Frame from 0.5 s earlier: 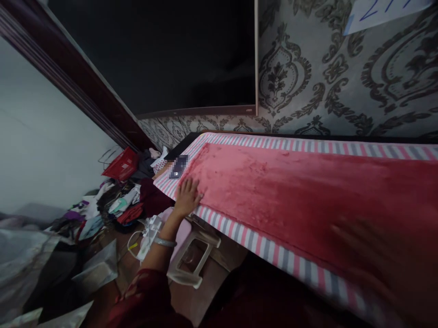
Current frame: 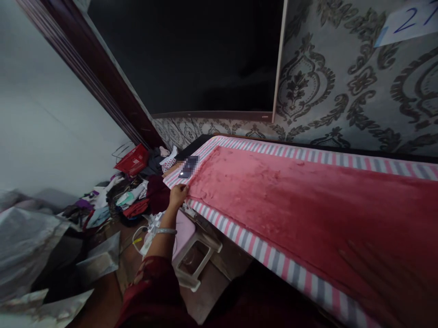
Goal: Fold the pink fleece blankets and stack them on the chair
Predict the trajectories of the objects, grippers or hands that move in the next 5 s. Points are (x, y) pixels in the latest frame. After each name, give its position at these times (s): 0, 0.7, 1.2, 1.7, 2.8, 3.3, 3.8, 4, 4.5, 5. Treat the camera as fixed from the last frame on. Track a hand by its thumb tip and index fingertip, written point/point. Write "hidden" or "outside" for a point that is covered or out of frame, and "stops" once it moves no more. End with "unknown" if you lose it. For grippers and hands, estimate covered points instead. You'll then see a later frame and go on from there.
pink fleece blanket: (356, 214) (296, 197) (261, 198) (257, 204) (279, 203) (318, 219) (385, 236) (393, 237) (405, 246) (395, 249)

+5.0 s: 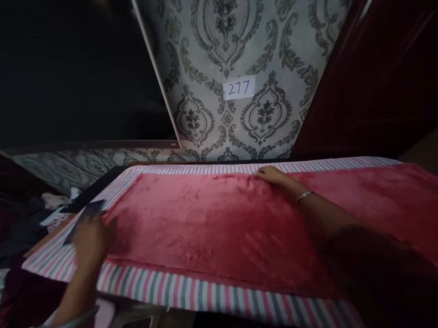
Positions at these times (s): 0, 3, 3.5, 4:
pink fleece blanket: (281, 223) (245, 203) (248, 203) (245, 219)
right hand: (253, 175)/(257, 179) outside outside unknown

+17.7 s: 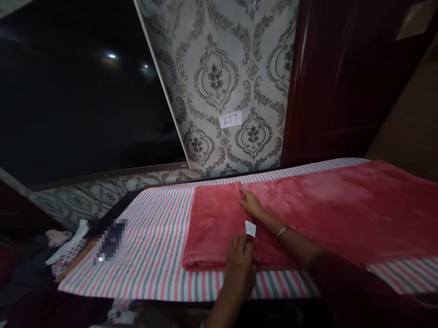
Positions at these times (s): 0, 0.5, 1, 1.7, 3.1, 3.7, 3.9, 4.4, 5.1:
pink fleece blanket: (311, 210) (323, 211) (323, 213) (319, 217) (276, 207) (275, 205) (268, 209) (245, 222) (257, 216)
left hand: (245, 260)/(254, 248) (256, 257)/(266, 245) (264, 256)/(270, 246) (234, 246)/(225, 227) (199, 246)/(195, 236) (202, 256)/(199, 240) (183, 247)/(183, 232) (159, 244)/(157, 235) (197, 253)/(201, 244)
right hand: (241, 199)/(237, 185) (246, 195)/(240, 185) (248, 201)/(243, 189) (243, 230)/(243, 210) (214, 192)/(212, 188) (220, 188)/(220, 187) (211, 170)/(213, 168) (196, 196)/(194, 189) (210, 189)/(207, 187)

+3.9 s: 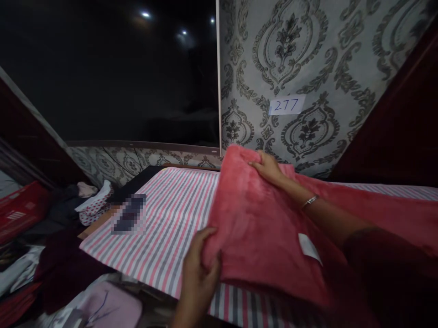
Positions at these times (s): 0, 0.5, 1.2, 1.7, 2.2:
pink fleece blanket: (328, 232) (283, 235) (295, 230) (319, 231) (319, 231)
left hand: (210, 250)/(210, 230) (177, 231)/(175, 220) (217, 253)/(222, 243) (226, 238)/(225, 218) (229, 241)/(228, 222)
right hand: (247, 161)/(249, 159) (219, 186)/(217, 177) (237, 182)/(232, 178) (223, 196)/(227, 183) (242, 207)/(241, 193)

